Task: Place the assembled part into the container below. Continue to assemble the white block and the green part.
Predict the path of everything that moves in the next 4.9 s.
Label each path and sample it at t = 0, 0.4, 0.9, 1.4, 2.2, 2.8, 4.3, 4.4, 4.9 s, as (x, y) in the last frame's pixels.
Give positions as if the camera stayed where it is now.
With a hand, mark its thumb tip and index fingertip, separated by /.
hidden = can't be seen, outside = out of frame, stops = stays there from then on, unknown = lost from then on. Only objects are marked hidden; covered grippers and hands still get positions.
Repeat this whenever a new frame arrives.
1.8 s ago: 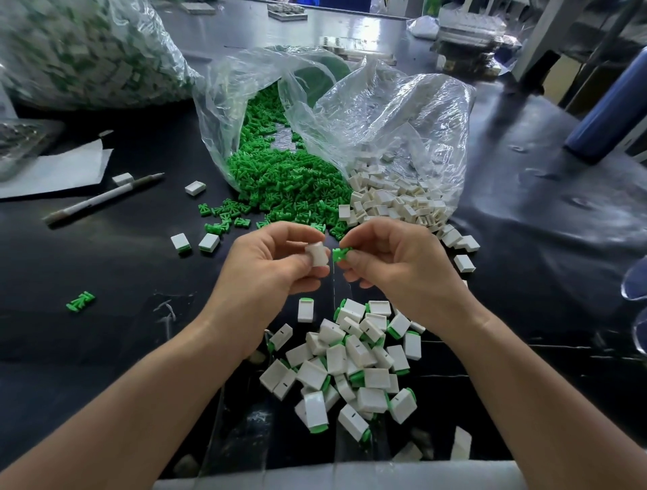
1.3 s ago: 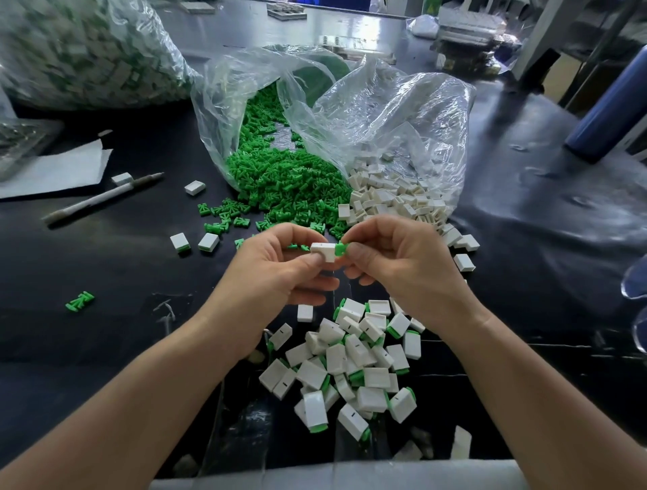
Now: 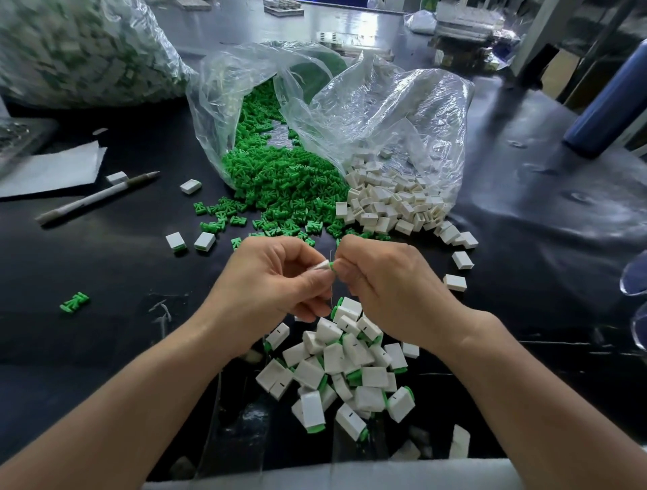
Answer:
white plastic block: (320, 267) (324, 251) (330, 249) (331, 255) (332, 265) hidden (350, 327) stops
green plastic insert: (332, 266) (335, 251) (340, 246) hidden hidden hidden (364, 323) stops
white plastic block: hidden hidden hidden hidden hidden hidden (381, 235) (382, 235) (364, 235)
thin metal pin: hidden hidden hidden hidden hidden hidden (329, 255) (330, 255) (293, 263)
left hand: (336, 276)/(333, 280) (339, 266)/(340, 260) (341, 262)/(353, 248) (343, 259)/(356, 250) (337, 272)/(350, 258) (329, 270)/(350, 259) (346, 268)/(348, 284) (345, 267)/(348, 282) (333, 266)/(339, 249)
right hand: (335, 254)/(344, 275) (329, 234)/(342, 268) (346, 220)/(314, 284) (334, 232)/(290, 277) (332, 240)/(302, 264) (322, 244)/(294, 248) (379, 233)/(381, 218) (380, 234)/(383, 223) (359, 232)/(364, 231)

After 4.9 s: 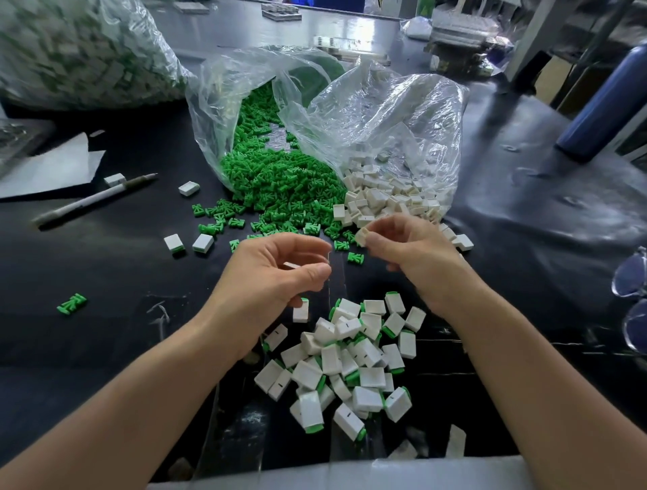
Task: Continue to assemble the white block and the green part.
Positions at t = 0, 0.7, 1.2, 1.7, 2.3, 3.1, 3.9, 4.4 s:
white plastic block: (362, 237) (323, 259) (323, 259) (322, 257) (318, 263) (317, 274) (327, 248) (329, 257)
green plastic insert: (355, 258) (355, 258) (355, 260) (347, 243) (335, 264) (329, 274) (337, 245) (332, 255)
left hand: (331, 267)/(337, 251) (329, 262)/(327, 256) (333, 266)/(330, 256) (331, 262)/(330, 256) (332, 269)/(331, 263) (334, 284)/(329, 278) (333, 263)/(338, 254) (343, 269)/(359, 242)
right hand: (356, 234)/(361, 233) (365, 229)/(361, 233) (350, 258)/(349, 251) (343, 250)/(344, 236) (329, 270)/(325, 262) (327, 274)/(336, 290) (345, 222)/(294, 285) (327, 231)/(284, 275)

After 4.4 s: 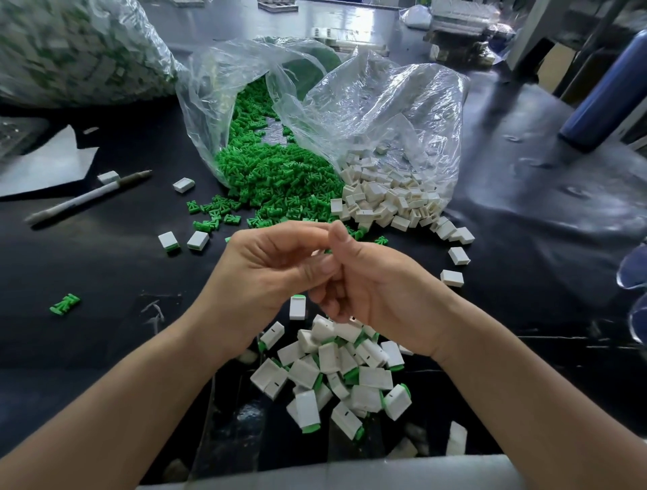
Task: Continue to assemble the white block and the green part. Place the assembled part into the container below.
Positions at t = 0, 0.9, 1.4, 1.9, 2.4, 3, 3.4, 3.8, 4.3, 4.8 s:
white plastic block: (325, 253) (328, 267) hidden hidden hidden (321, 261) (326, 357) stops
green plastic insert: (328, 251) hidden hidden hidden hidden (327, 247) (320, 346) stops
green plastic insert: hidden hidden hidden hidden hidden hidden (339, 241) (339, 241) (344, 245) (349, 250)
left hand: (339, 265)/(355, 237) (324, 262)/(346, 253) (328, 267)/(342, 240) (326, 267)/(342, 240) (326, 273)/(342, 242) (322, 255)/(336, 253) (359, 293)/(358, 303) (303, 252)/(311, 242) (301, 250)/(307, 224) (307, 257)/(314, 247)
right hand: (321, 226)/(279, 272) (324, 246)/(301, 274) (315, 245)/(330, 284) (313, 251)/(319, 288) (313, 251)/(318, 284) (339, 217)/(331, 277) (348, 232)/(367, 254) (351, 238)/(350, 198) (334, 250)/(322, 213) (343, 251)/(333, 228)

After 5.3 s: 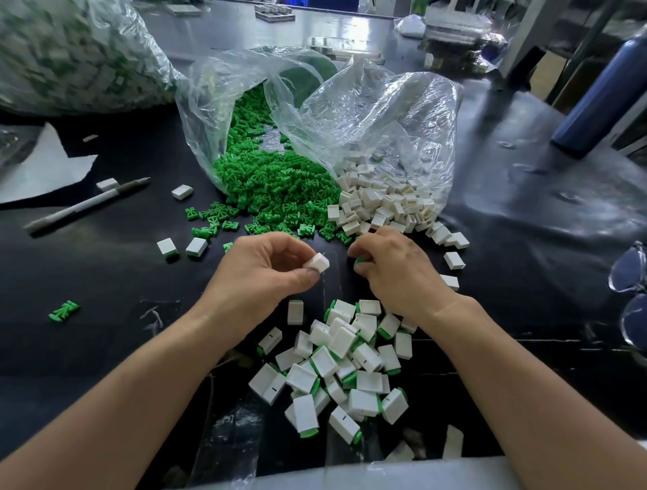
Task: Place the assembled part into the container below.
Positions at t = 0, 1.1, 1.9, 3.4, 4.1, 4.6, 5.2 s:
white plastic block: (316, 264) (316, 265) (315, 267) (317, 291) (322, 259) (323, 263) (325, 269)
green plastic insert: (361, 260) (328, 255) (326, 265) (327, 291) (334, 256) (332, 255) (328, 254)
left hand: (322, 275)/(321, 265) (339, 278)/(334, 279) (333, 279)/(332, 275) (330, 303)/(324, 307) (329, 279)/(339, 261) (335, 276)/(348, 257) (335, 269)/(354, 260)
right hand: (355, 258)/(345, 247) (326, 255)/(329, 247) (322, 265)/(323, 259) (323, 286)/(344, 291) (341, 226)/(299, 282) (328, 235)/(308, 294) (325, 235)/(313, 296)

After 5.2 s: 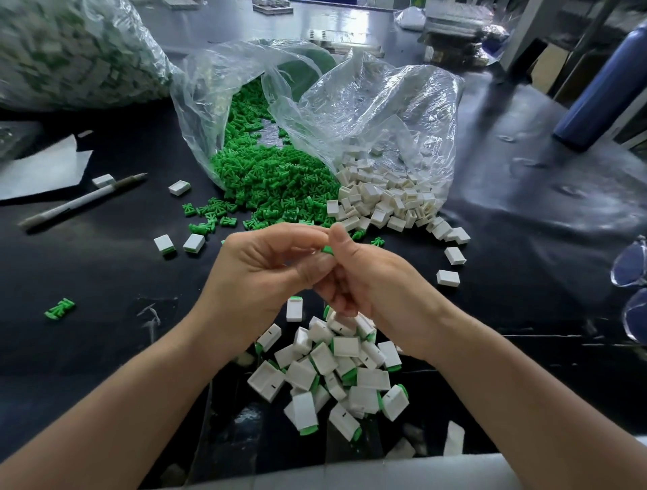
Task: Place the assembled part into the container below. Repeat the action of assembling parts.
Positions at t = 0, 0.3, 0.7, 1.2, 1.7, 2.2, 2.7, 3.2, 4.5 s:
white plastic block: (325, 265) (326, 267) (326, 270) hidden hidden hidden (329, 263) (338, 372) (338, 372)
green plastic insert: (328, 250) hidden hidden hidden hidden hidden (332, 249) (355, 372) (355, 372)
left hand: (335, 265)/(354, 256) (326, 262)/(347, 249) (327, 264)/(349, 250) (323, 269)/(345, 256) (324, 270)/(344, 259) (322, 268)/(344, 250) (327, 262)/(344, 248) (349, 284)/(356, 290) (272, 228)/(277, 225)
right hand: (324, 231)/(312, 292) (320, 244)/(314, 286) (316, 243)/(305, 294) (314, 253)/(300, 279) (311, 254)/(287, 260) (315, 250)/(280, 254) (345, 211)/(325, 282) (377, 227)/(371, 189) (329, 247)/(333, 250)

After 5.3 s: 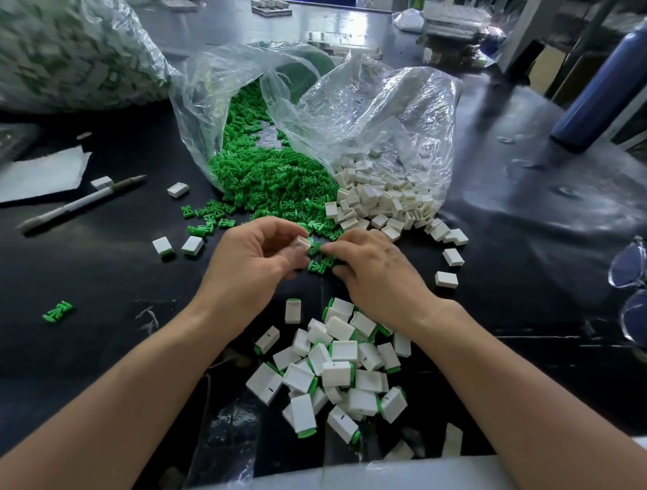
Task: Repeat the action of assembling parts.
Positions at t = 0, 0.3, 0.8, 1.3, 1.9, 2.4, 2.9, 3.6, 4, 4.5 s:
white plastic block: (301, 243) (311, 255) (313, 256) (316, 264) (311, 268) (313, 262) (314, 272) (314, 259) (323, 288) (320, 280)
green plastic insert: hidden (343, 260) (339, 245) (328, 258) (322, 267) (322, 261) (322, 272) (322, 260) (330, 291) hidden
left hand: (308, 246)/(314, 237) (322, 273)/(322, 254) (325, 267)/(325, 258) (326, 271)/(325, 266) (324, 273)/(324, 270) (324, 270)/(325, 262) (324, 282)/(326, 286) (323, 270)/(326, 267) (334, 297)/(333, 302) (331, 294)/(332, 300)
right hand: (331, 261)/(317, 242) (335, 259)/(327, 248) (338, 240)/(336, 232) (326, 253)/(326, 246) (319, 262)/(319, 257) (321, 254)/(321, 273) (322, 266)/(335, 285) (326, 249)/(334, 273) (325, 281)/(343, 304) (324, 277)/(346, 298)

